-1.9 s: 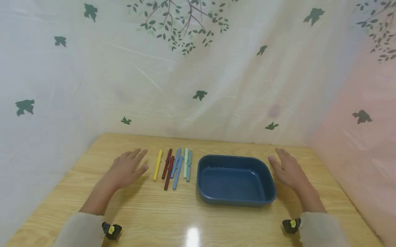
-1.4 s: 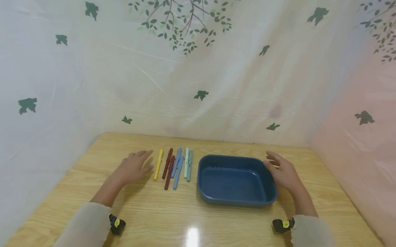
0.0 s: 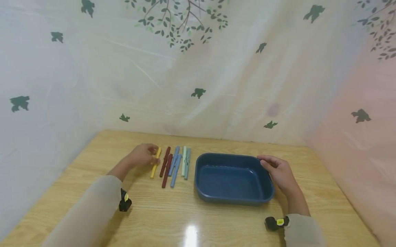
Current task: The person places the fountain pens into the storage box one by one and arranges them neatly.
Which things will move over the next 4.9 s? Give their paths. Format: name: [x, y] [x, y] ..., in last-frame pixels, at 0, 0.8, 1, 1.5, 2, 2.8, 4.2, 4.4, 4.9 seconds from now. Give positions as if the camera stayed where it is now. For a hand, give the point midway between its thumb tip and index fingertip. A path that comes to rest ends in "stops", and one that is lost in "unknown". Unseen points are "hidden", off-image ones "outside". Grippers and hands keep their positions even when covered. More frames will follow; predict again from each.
yellow fountain pen: [156, 163] [153, 161] [151, 160] [150, 157] [151, 151] [158, 140] [193, 137] [198, 138] [211, 144]
left hand: [160, 155] [159, 156] [157, 155] [155, 150] [156, 145] [162, 134] [197, 129] [203, 131] [215, 137]

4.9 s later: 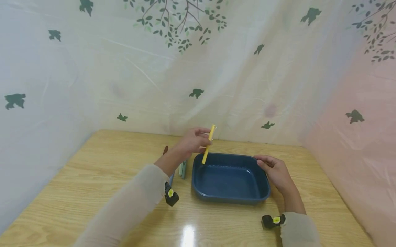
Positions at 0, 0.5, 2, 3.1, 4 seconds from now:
yellow fountain pen: [209, 144] [220, 152] [238, 173] [245, 180] [248, 181]
left hand: [213, 137] [224, 145] [242, 167] [247, 176] [248, 178]

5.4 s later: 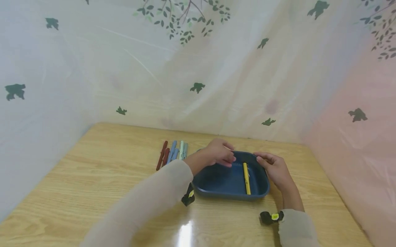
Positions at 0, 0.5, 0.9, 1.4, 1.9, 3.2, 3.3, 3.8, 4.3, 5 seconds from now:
dark red fountain pen: [162, 156] [162, 156] [162, 156] [162, 156] [160, 158] [158, 158] [157, 159] [158, 160] [157, 159] [153, 155]
left hand: [235, 154] [220, 145] [202, 143] [181, 141] [169, 143] [159, 155] [159, 156] [162, 157] [161, 156] [156, 151]

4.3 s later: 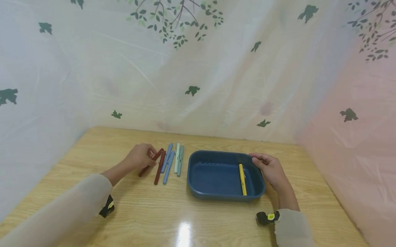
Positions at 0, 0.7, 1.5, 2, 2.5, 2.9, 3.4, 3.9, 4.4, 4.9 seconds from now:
dark red fountain pen: [152, 162] [148, 158] [150, 150] [155, 143] [167, 138] [181, 139] [198, 142] [213, 148] [222, 156] [229, 165]
left hand: [156, 159] [152, 155] [153, 145] [157, 138] [170, 133] [184, 134] [201, 138] [216, 143] [227, 151] [233, 159]

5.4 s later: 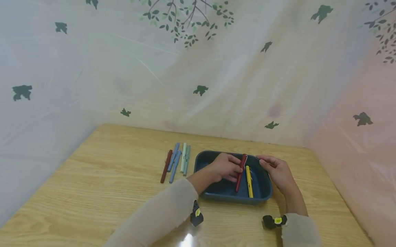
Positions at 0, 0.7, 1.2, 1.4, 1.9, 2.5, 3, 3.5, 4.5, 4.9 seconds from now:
dark red fountain pen: [241, 172] [241, 178] [241, 179] [243, 180] stops
left hand: [243, 168] [243, 174] [243, 176] [244, 176] [244, 177] [243, 178] [243, 176] [237, 165] [203, 149] [187, 147]

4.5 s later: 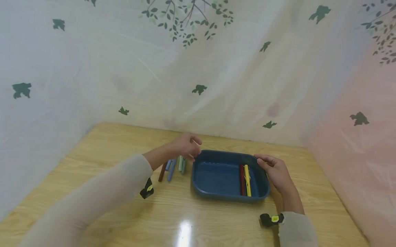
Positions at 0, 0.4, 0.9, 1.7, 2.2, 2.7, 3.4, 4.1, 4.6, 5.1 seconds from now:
dark red fountain pen: [163, 169] [163, 169] [163, 169] [163, 164] [157, 159] [157, 157] [157, 153] [154, 149] [155, 144] [157, 138]
left hand: [201, 148] [185, 146] [171, 153] [168, 160] [161, 157] [162, 157] [158, 153] [158, 147] [158, 141] [159, 134]

